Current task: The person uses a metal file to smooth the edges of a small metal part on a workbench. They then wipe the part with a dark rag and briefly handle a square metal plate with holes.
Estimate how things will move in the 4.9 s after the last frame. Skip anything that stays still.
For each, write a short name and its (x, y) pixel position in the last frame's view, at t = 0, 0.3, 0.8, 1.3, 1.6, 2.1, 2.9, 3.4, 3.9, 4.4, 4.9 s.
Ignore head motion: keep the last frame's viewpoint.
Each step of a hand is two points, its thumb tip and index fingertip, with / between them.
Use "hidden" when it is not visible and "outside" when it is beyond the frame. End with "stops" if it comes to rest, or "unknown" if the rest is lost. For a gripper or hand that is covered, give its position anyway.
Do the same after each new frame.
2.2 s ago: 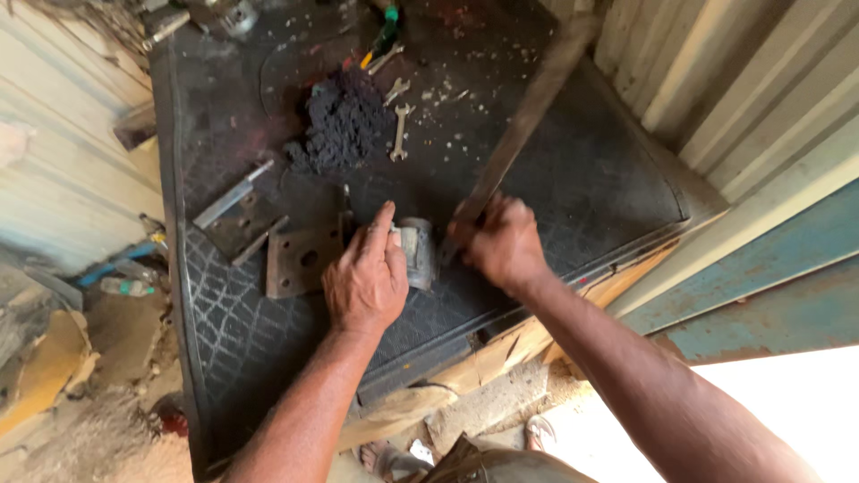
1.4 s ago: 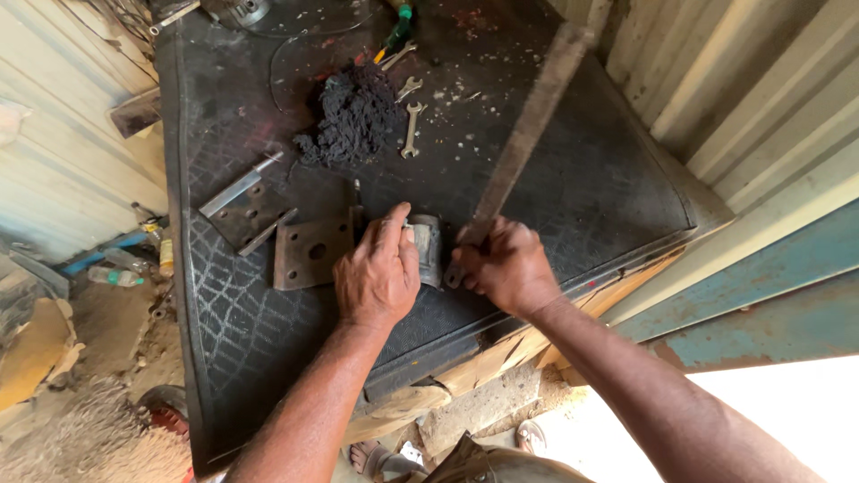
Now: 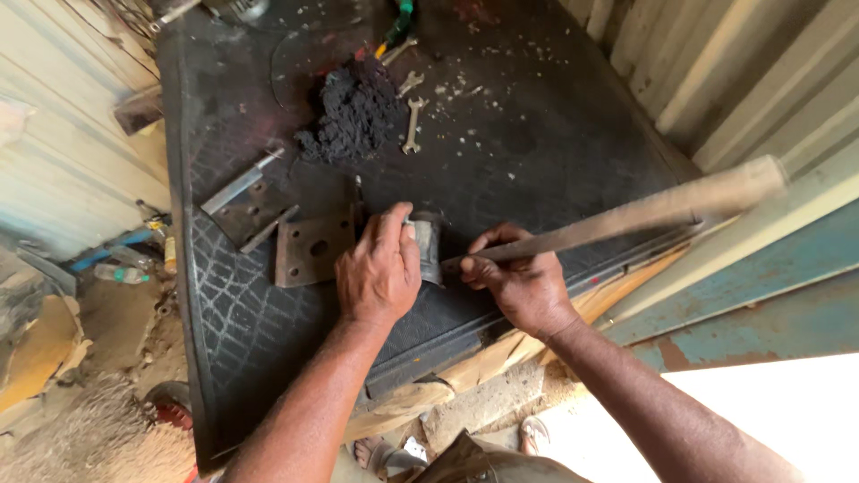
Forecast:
long flat metal blade (file): (617, 220) (641, 261) (519, 277) (592, 290) (567, 286) (608, 325) (609, 353) (634, 306) (629, 268) (634, 278) (643, 269)
small gray cylindrical metal part: (423, 248) (425, 248) (423, 240) (422, 241) (422, 242) (425, 238) (429, 240) (434, 229) (434, 227) (429, 246) (416, 254)
left hand: (408, 229)/(405, 203) (412, 229)/(406, 197) (453, 293)/(386, 231) (447, 290)/(379, 226) (447, 291)/(378, 226) (453, 293)/(382, 226) (454, 294)/(387, 228) (460, 297)/(396, 222) (428, 267)/(415, 257) (427, 272)/(377, 214) (426, 292)/(397, 238)
right hand: (463, 261)/(471, 256) (484, 269)/(484, 257) (465, 282)/(460, 277) (456, 270)/(454, 259) (468, 275)/(466, 262) (457, 286)/(455, 272) (469, 300)/(468, 292) (480, 287)/(482, 277) (489, 272)/(487, 266) (491, 264)/(492, 258) (492, 257)/(491, 247)

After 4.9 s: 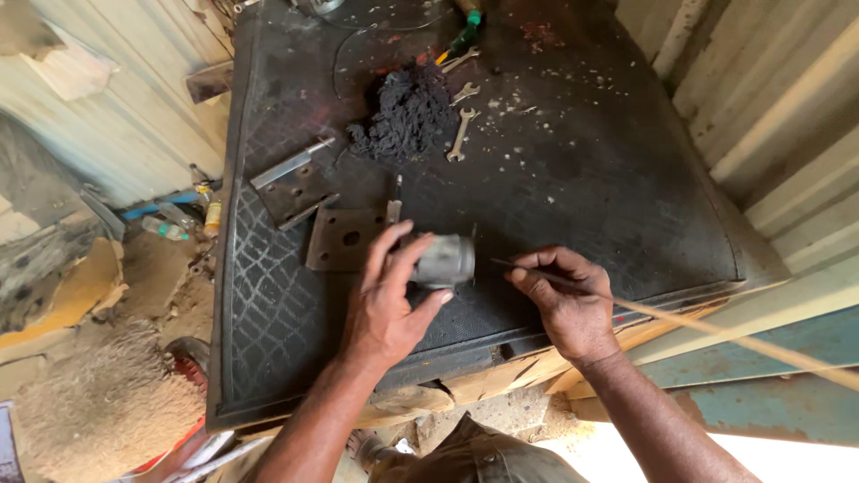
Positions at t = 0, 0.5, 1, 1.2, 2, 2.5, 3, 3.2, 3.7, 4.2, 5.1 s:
long flat metal blade (file): (671, 317) (613, 204) (631, 236) (628, 228) (641, 233) (556, 247) (626, 215) (648, 240) (618, 202) (641, 261) (658, 265)
left hand: (444, 299)/(426, 241) (438, 282)/(435, 241) (435, 281)/(434, 240) (436, 281)/(435, 240) (439, 280)/(434, 237) (439, 278)/(433, 237) (434, 279)/(427, 238) (434, 278)/(424, 237) (440, 280)/(434, 239) stops
right hand: (516, 276)/(517, 266) (477, 222)/(478, 213) (486, 238)/(483, 232) (482, 233)/(484, 227) (493, 232)/(493, 224) (488, 244)/(483, 233) (492, 228)/(489, 218) (491, 258)/(489, 248) (477, 218)/(478, 211) (493, 235)/(491, 230) (509, 247)/(504, 240)

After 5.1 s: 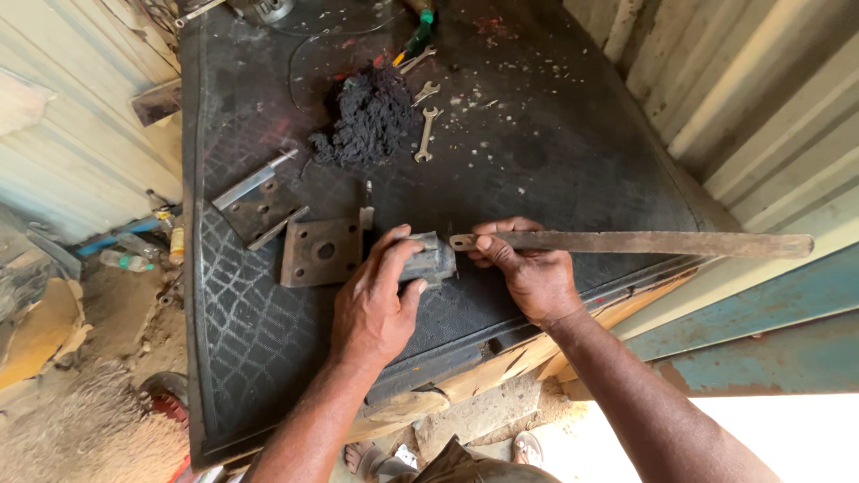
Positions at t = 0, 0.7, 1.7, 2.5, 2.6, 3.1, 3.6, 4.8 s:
long flat metal blade (file): (631, 243) (632, 242) (622, 246) (622, 249) (613, 260) (616, 226) (620, 255) (598, 248)
small gray cylindrical metal part: (427, 259) (427, 259) (425, 258) (419, 256) (416, 255) (413, 257) (424, 249) (418, 244)
left hand: (422, 284)/(414, 243) (421, 284)/(414, 241) (419, 284)/(413, 241) (421, 282)/(410, 239) (420, 281)/(408, 239) (404, 297)/(379, 220) (444, 291)/(385, 245) (438, 281)/(388, 244)
right hand: (487, 242)/(481, 235) (480, 242)/(477, 240) (475, 242)/(472, 239) (472, 250)/(467, 253) (465, 260)/(463, 258) (468, 246)/(474, 236) (469, 250)/(469, 246) (463, 243)/(466, 234)

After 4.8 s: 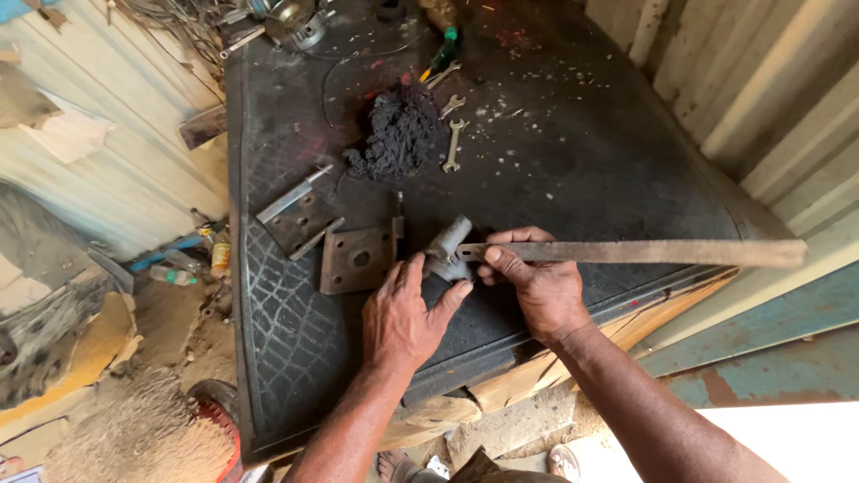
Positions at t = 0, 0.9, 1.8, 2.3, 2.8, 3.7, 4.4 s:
long flat metal blade (file): (631, 251) (657, 241) (659, 223) (659, 232) (619, 276) (652, 289) (652, 332)
small gray cylindrical metal part: (448, 251) (448, 261) (459, 262) (459, 261) (458, 264) (461, 261) (466, 266)
right hand: (492, 249)/(495, 240) (481, 279)/(477, 272) (493, 267)/(495, 260) (495, 282)/(505, 280) (484, 277)/(485, 266) (485, 283)/(490, 271) (487, 302)/(484, 284)

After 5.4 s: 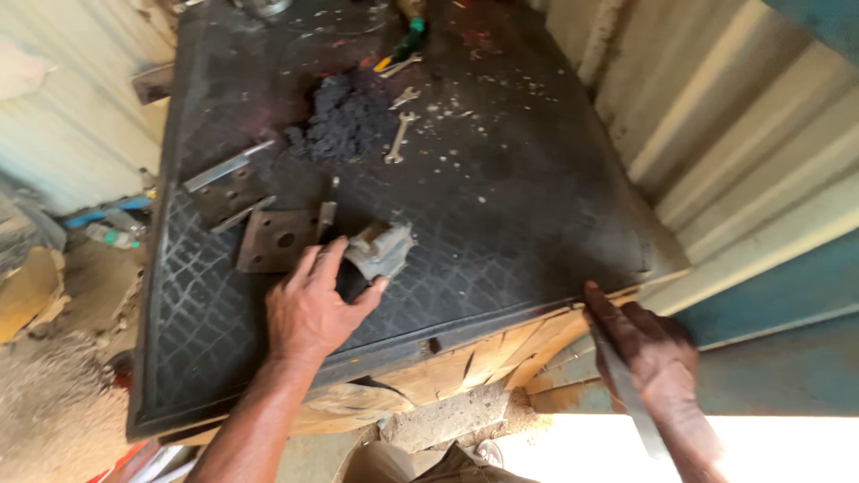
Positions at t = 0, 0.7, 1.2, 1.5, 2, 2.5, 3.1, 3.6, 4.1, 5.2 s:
long flat metal blade (file): (625, 385) (633, 415) (621, 292) (632, 287) (611, 341) (582, 229) (529, 179) (544, 212) (593, 320) (508, 371)
small gray cylindrical metal part: (378, 252) (388, 255) (397, 264) (396, 263) (391, 261) stops
left hand: (381, 284)/(342, 239) (402, 302)/(352, 250) (407, 307)/(371, 266) (399, 305)/(377, 222) (396, 292)/(382, 226) (395, 298)/(374, 229) (391, 297)/(368, 227) (385, 299)/(366, 232) (389, 294)/(368, 222) (402, 339)/(412, 362)
right hand: (593, 325)/(586, 285) (562, 371)/(562, 352) (475, 276)/(489, 279) (480, 290)/(484, 286) (467, 288)/(472, 274) (460, 259)/(461, 256) (437, 254)/(433, 261) (432, 277)/(429, 280) (464, 263)/(471, 255) (452, 376)/(441, 325)

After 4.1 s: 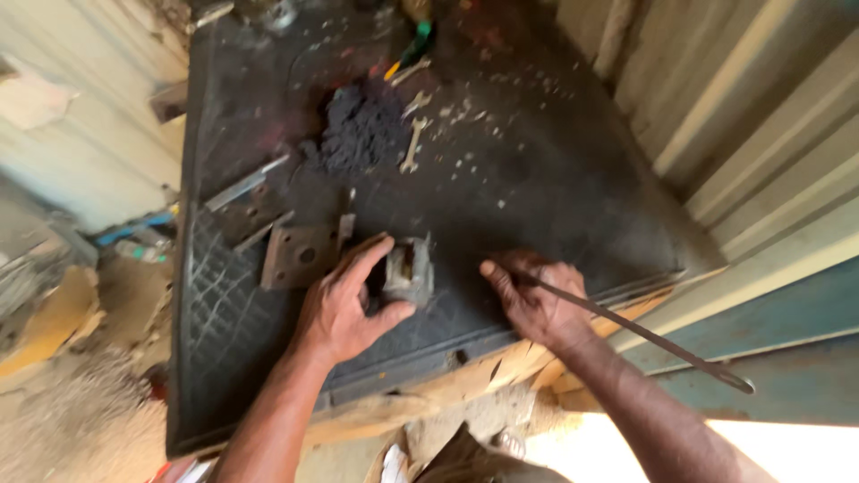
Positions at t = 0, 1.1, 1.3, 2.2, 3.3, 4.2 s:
long flat metal blade (file): (624, 323) (540, 383) (476, 357) hidden (534, 419) (518, 375)
left hand: (412, 305)/(388, 233) (428, 351)/(439, 373) (419, 345)/(438, 374) (411, 285)/(381, 232) (404, 281)/(387, 234) (403, 281)/(387, 233)
right hand: (486, 270)/(493, 261) (481, 389)/(467, 337) (485, 384)/(481, 341) (454, 313)/(442, 288) (451, 338)/(446, 314) (444, 291)/(439, 266)

